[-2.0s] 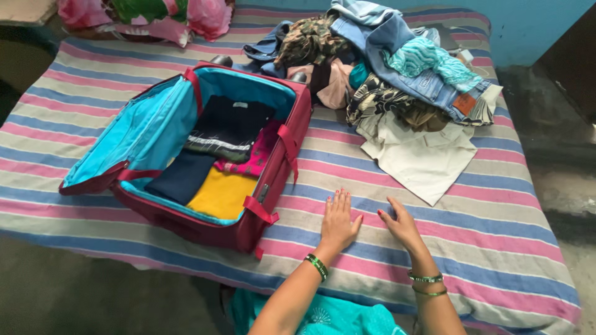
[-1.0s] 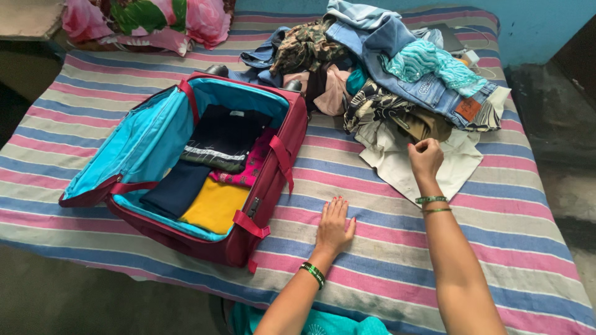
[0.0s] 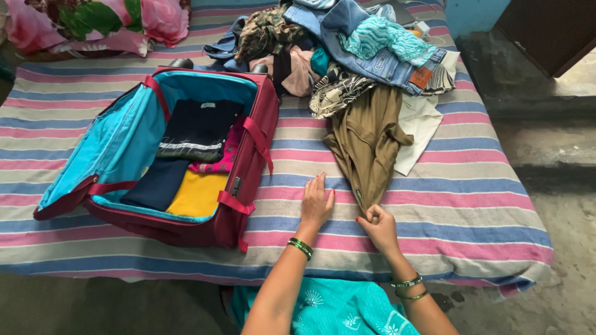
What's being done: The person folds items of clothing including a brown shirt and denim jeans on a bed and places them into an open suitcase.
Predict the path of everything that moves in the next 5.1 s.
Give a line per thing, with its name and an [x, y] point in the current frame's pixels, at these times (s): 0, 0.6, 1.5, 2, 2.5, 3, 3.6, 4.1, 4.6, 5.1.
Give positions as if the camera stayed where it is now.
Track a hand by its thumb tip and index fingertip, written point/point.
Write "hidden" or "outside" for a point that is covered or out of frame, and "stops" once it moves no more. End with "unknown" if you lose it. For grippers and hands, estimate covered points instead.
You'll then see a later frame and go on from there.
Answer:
olive-brown shirt: [368, 141] [363, 160] [357, 163] [363, 166] [356, 162] [354, 169] [353, 167] [350, 150] [438, 192] [378, 188]
left hand: [332, 191]/[322, 172] [333, 185]/[336, 176] [315, 212]/[312, 200] [313, 206]/[310, 198] [283, 191]/[281, 190] [292, 217]/[300, 205] [310, 210]/[307, 206] [252, 139]/[250, 138] [308, 142]/[301, 139] [322, 125]/[313, 128]
right hand: [358, 219]/[369, 222] [354, 261]/[367, 255] [384, 231]/[387, 224] [458, 205]/[449, 205] [450, 208]/[454, 206] [423, 234]/[419, 223] [446, 210]/[443, 206] [411, 218]/[403, 213] outside [453, 135]/[460, 131]

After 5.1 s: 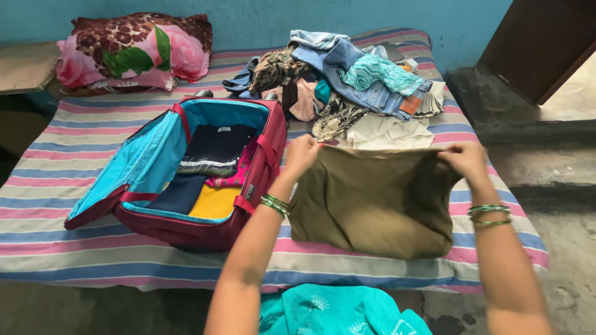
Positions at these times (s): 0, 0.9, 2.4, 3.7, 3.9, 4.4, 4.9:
olive-brown shirt: [374, 200] [371, 217] [368, 161] [456, 158] [412, 172] [390, 186] [394, 191]
left hand: [323, 145]/[315, 148] [372, 178]/[375, 157] [336, 85]/[334, 78] [281, 113]/[282, 110] [292, 130]/[291, 126] [283, 158]/[283, 155] [319, 181]/[318, 177]
right hand: [440, 154]/[446, 151] [381, 175]/[385, 158] [398, 215]/[392, 204] unknown

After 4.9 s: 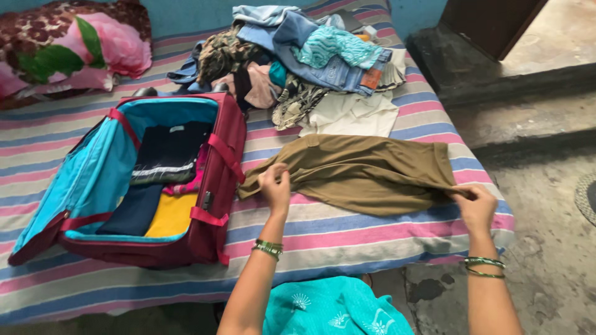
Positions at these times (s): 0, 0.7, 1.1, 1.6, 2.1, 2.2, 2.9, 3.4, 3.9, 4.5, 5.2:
olive-brown shirt: [361, 172] [367, 176] [371, 177] [448, 191] [416, 236] [422, 205] [373, 195] [373, 189] [375, 212] [377, 218] [387, 218]
left hand: [284, 172]/[282, 168] [302, 191]/[305, 184] [267, 156]/[267, 153] [247, 182]/[249, 181] [217, 170]/[209, 168] [237, 96]/[238, 87] [285, 120]/[285, 118] [287, 108]/[287, 107] [294, 182]/[294, 177] [300, 192]/[293, 183] [305, 195]/[292, 185]
right hand: [455, 195]/[457, 188] [492, 190]/[495, 183] [488, 160]/[484, 157] outside outside outside [468, 107]/[471, 105] [469, 94]/[467, 95] [474, 164]/[468, 163] [461, 175]/[474, 164] [332, 185]/[345, 162]

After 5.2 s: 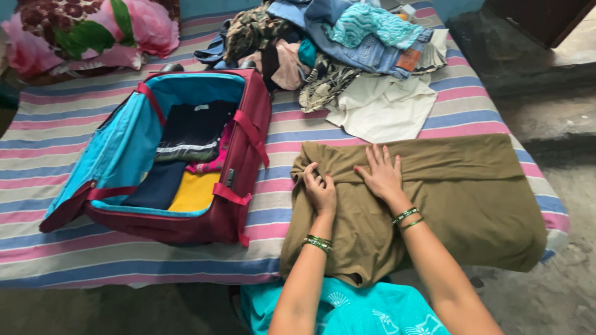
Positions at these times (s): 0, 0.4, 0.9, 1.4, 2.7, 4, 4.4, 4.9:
olive-brown shirt: [414, 203] [415, 206] [411, 206] [408, 208] [405, 208] [401, 208] stops
left hand: [329, 176]/[316, 164] [321, 177]/[312, 163] [316, 170]/[310, 157] [265, 158]/[261, 156] [268, 152]/[270, 148] [298, 217]/[301, 210] [285, 221]/[288, 207] [267, 222]/[260, 217]
right hand: [357, 166]/[372, 144] [330, 184]/[330, 160] [341, 162]/[342, 159] [337, 166]/[338, 160] [335, 178]/[331, 174] stops

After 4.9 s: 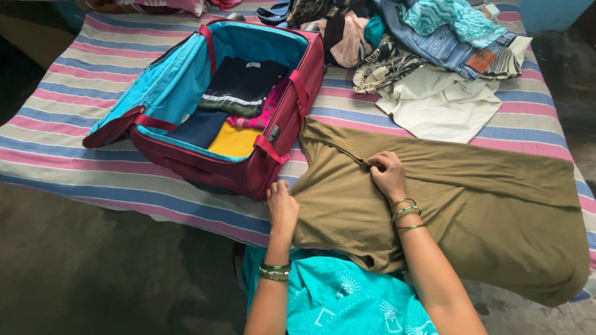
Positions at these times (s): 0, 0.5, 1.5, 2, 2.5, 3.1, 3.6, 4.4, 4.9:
left hand: [296, 194]/[290, 187] [311, 152]/[303, 139] [287, 147]/[290, 124] [299, 147]/[302, 132] [317, 143]/[309, 139] [309, 147]/[302, 134] [328, 149]/[330, 133] [312, 143]/[301, 135] [339, 150]/[341, 140]

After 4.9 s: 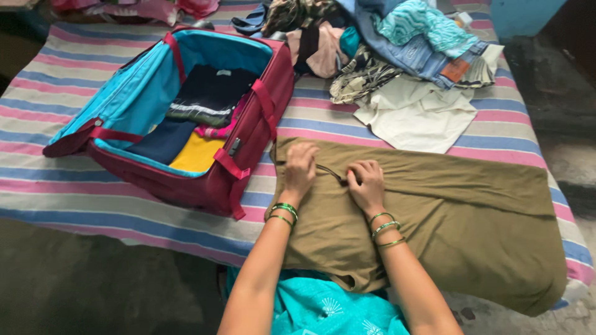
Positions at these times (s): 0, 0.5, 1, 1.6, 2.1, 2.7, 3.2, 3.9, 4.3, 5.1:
olive-brown shirt: [414, 219] [407, 217] [401, 210] [396, 206] [396, 208] [397, 207] [403, 208] [409, 218] [410, 218] [403, 188]
left hand: [311, 157]/[312, 147] [356, 163]/[351, 148] [361, 167]/[349, 146] [358, 166]/[348, 146] [357, 166]/[348, 147] [356, 168]/[348, 149] [351, 179]/[345, 157] [280, 232]/[259, 209] [288, 258]/[286, 257] [291, 182]/[288, 178]
right hand: [349, 174]/[350, 168] [348, 180]/[355, 153] [436, 174]/[455, 155] [536, 204]/[546, 196] [537, 207]/[547, 205] [551, 214]/[562, 225] [555, 238]/[564, 252] [536, 295]/[547, 290] [572, 277]/[565, 263] [539, 224]/[545, 210]

